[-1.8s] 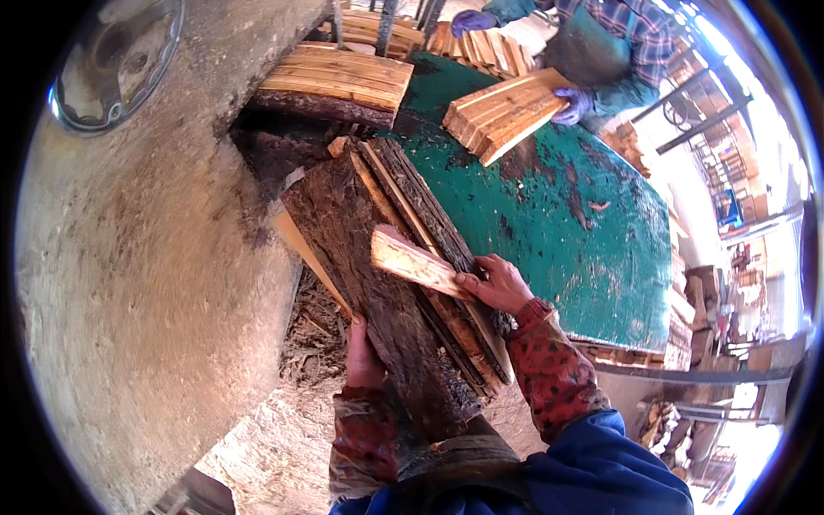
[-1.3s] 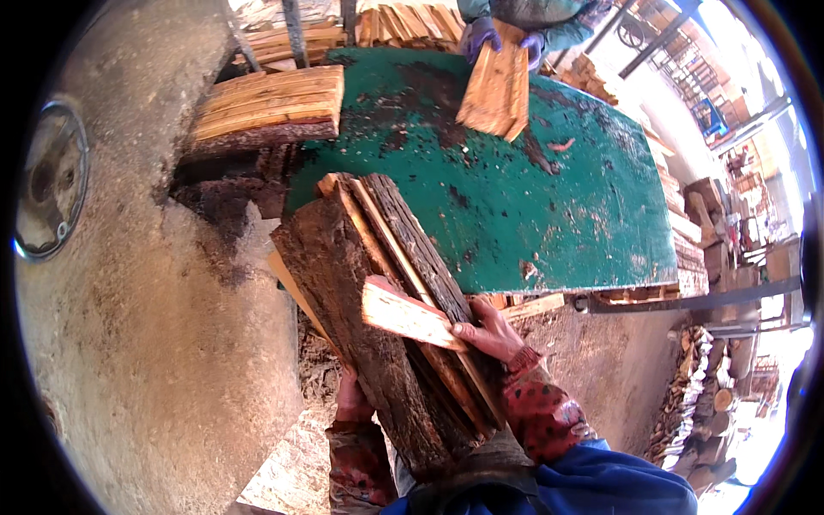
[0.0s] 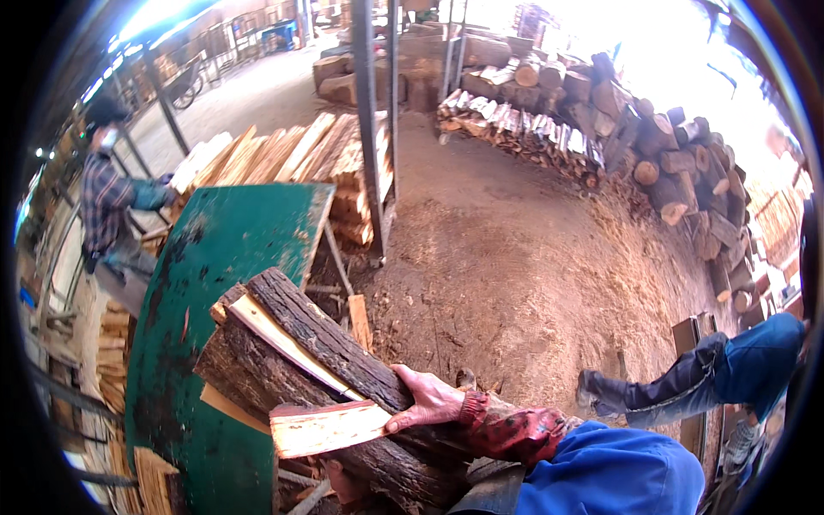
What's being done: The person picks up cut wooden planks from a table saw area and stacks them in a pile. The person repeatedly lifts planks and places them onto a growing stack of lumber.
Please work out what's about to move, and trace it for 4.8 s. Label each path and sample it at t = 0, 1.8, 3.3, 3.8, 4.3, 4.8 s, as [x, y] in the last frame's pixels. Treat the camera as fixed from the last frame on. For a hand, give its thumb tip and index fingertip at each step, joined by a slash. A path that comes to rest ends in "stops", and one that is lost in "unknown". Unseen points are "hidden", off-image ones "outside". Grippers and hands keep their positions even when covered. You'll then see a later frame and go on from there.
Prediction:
bundle of bark-covered slabs: [328, 393] [529, 119] [587, 131] [589, 139] [589, 153] [590, 152]
left hand: [328, 465]/[335, 431] [507, 122]/[508, 134] [571, 128]/[570, 138] [580, 138]/[577, 145] [592, 155]/[583, 153] [586, 156]/[578, 154]
right hand: [390, 430]/[386, 372] [545, 122]/[554, 129] [595, 128]/[600, 139] [599, 142]/[604, 153] [598, 167]/[604, 170] [600, 166]/[605, 166]

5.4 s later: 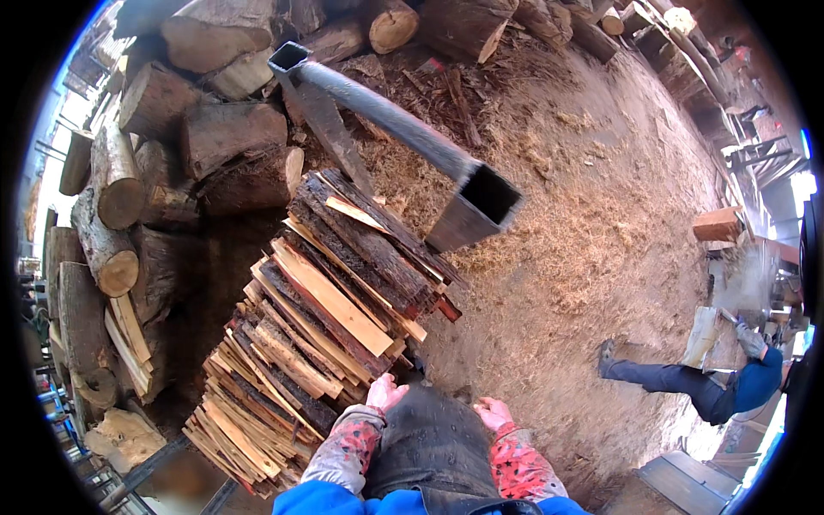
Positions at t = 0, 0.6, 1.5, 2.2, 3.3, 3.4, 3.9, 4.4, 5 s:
left hand: [408, 387]/[393, 381] [460, 423]/[450, 409] [545, 400]/[538, 393] [589, 455]/[583, 449] [619, 507]/[616, 504] [616, 508]/[613, 505] [614, 507]/[612, 504] [614, 506]/[614, 504] outside
right hand: [475, 406]/[481, 399] [496, 455]/[497, 450] [517, 495]/[511, 491] outside outside outside outside outside outside

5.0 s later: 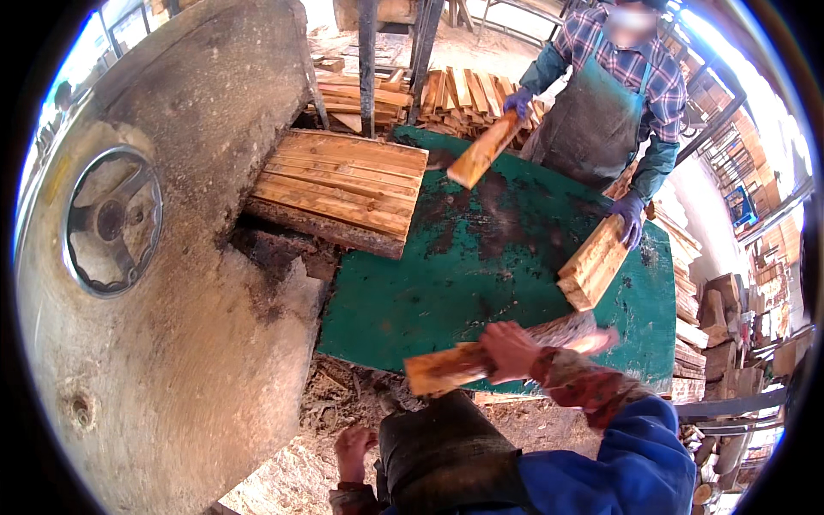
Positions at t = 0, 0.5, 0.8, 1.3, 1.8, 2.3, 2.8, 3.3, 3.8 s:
pair of orange bark-edged planks: [502, 354] [399, 347] [405, 350] [411, 351] [418, 355] [393, 348] [401, 365] [422, 385] [417, 388]
left hand: [363, 431]/[364, 428] [423, 358]/[420, 353] [420, 363]/[414, 355] [398, 357]/[397, 351] [405, 354]/[399, 347] [400, 356]/[400, 350] [386, 372]/[391, 363] [385, 377]/[374, 368] [383, 380]/[369, 370]
right hand: [493, 373]/[490, 345] [361, 344]/[375, 310] [367, 331]/[386, 315] [392, 323]/[410, 326] [411, 284]/[406, 255] [433, 372]/[423, 340] [442, 393]/[428, 360] [479, 349]/[467, 318] [495, 328]/[478, 295]

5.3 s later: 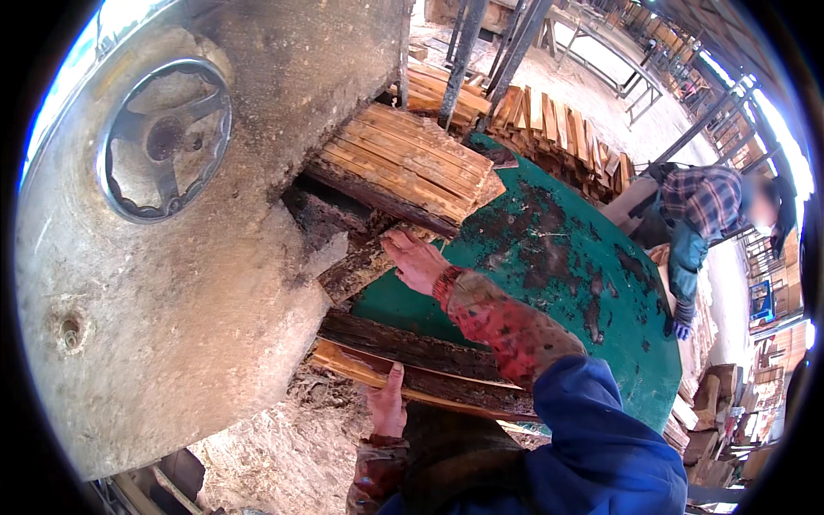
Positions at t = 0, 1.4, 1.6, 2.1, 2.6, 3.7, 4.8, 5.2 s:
pair of orange bark-edged planks: [418, 384] [422, 387] [421, 391] [414, 387] [425, 386] [418, 380] [394, 370] [381, 345]
dark bark slab: [418, 348] [426, 352] [424, 353] [403, 348] [424, 363] hidden hidden hidden
mottled brown bark slab: [393, 245] [383, 277] [388, 277] [437, 301] [409, 331] [409, 358] hidden hidden
wide dark bark slab: [380, 200] [380, 200] [380, 200] [380, 200] [412, 241] [400, 326] [400, 332] [373, 299]
left hand: [399, 367]/[376, 358] [410, 373]/[393, 361] [408, 373]/[392, 361] [397, 367]/[381, 359] [398, 366]/[386, 363] [390, 362]/[394, 357] [372, 350]/[372, 346] [374, 336]/[378, 332]
right hand: [395, 272]/[385, 242] [384, 312]/[375, 271] [393, 314]/[382, 268] [351, 327]/[362, 285] [443, 284]/[441, 256] [468, 332]/[467, 318] [430, 376]/[440, 328] [407, 345]/[424, 302]

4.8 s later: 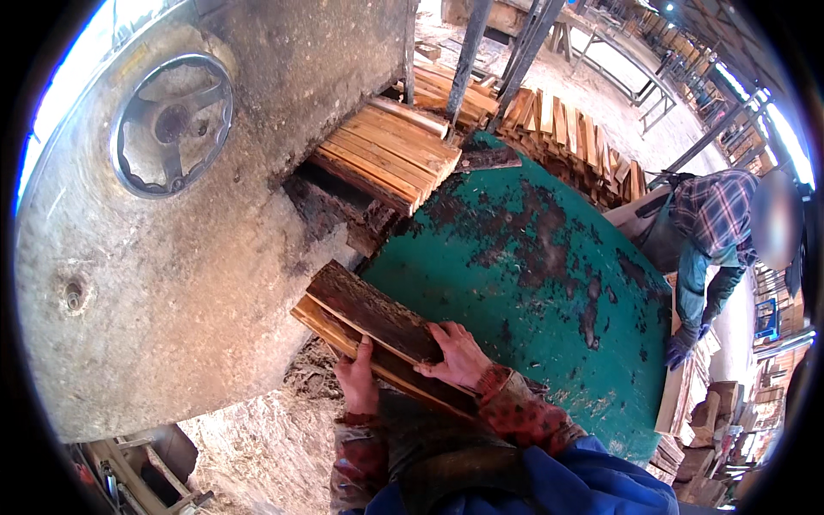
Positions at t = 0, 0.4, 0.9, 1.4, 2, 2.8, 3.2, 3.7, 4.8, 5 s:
pair of orange bark-edged planks: [384, 360] [372, 334] [384, 343] [383, 342] [387, 343] [385, 342] [373, 336] [318, 292] [372, 337] [353, 318]
wide dark bark slab: [384, 318] [359, 283] [373, 292] [374, 291] [375, 296] [384, 294] [403, 305] [421, 316] [449, 337] [448, 332]
reddish bark slab: [360, 180] [360, 180] [360, 180] [360, 180] [365, 201] [394, 259] [371, 300] [382, 327] [464, 400] [497, 414]
left hand: [363, 338]/[364, 335] [365, 325]/[371, 322] [368, 326]/[370, 322] [368, 327]/[370, 323] [368, 325]/[369, 322] [363, 322]/[367, 322] [346, 321]/[362, 327] [343, 325]/[352, 329] [346, 308]/[348, 310] [345, 304]/[346, 307]
right hand: [418, 369]/[432, 322] [397, 336]/[418, 295] [411, 254]/[420, 215] [435, 254]/[434, 216] [443, 258]/[444, 245] [475, 317]/[475, 309] [463, 364]/[470, 355] [450, 401]/[456, 395] [469, 472]/[465, 441] [484, 484]/[483, 435]

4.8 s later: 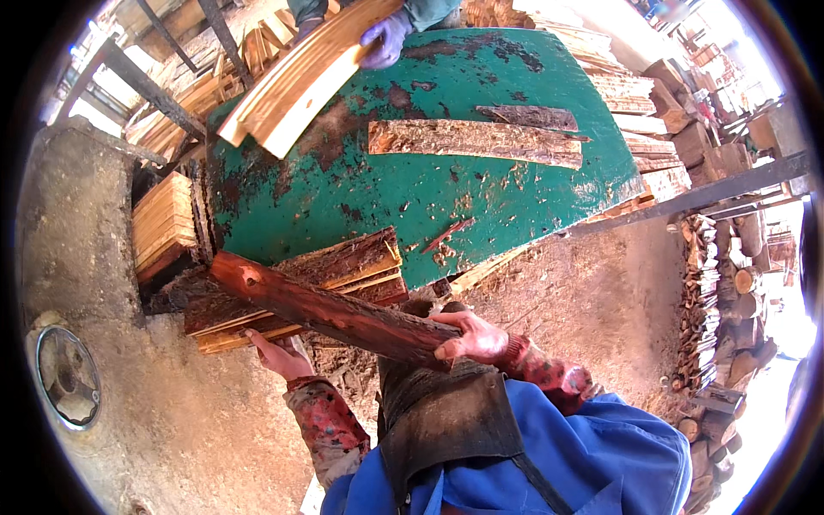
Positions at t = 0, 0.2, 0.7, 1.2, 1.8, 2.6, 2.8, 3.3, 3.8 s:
pair of orange bark-edged planks: [290, 324] [266, 328] [270, 330] [305, 315] [303, 316] [303, 319] [306, 321] [308, 326] [300, 322]
wide dark bark slab: [315, 268] [314, 265] [336, 258] [295, 279] [290, 281] [298, 279] [299, 282] [296, 287] [281, 297]
reddish bark slab: [335, 313] [341, 306] [335, 284] [220, 156] hidden hidden hidden hidden hidden
pale speckled bark slab: [474, 140] [474, 140] [474, 140] [474, 140] [474, 140] [474, 140] [481, 141] [463, 182] [274, 261]
left hand: [248, 330]/[260, 327] [246, 329]/[258, 327] [247, 332]/[258, 329] [265, 327]/[273, 329] [274, 326]/[284, 327] [265, 327]/[275, 328] [263, 329]/[272, 328] [271, 332]/[278, 330] [271, 324]/[279, 321]
right hand: [436, 355]/[417, 328] [433, 366]/[405, 315] [418, 314]/[394, 294] [491, 208]/[448, 169] [150, 104]/[155, 95] [464, 172]/[469, 137] [482, 160]/[480, 117] [477, 199]/[475, 173] [302, 273]/[293, 237]

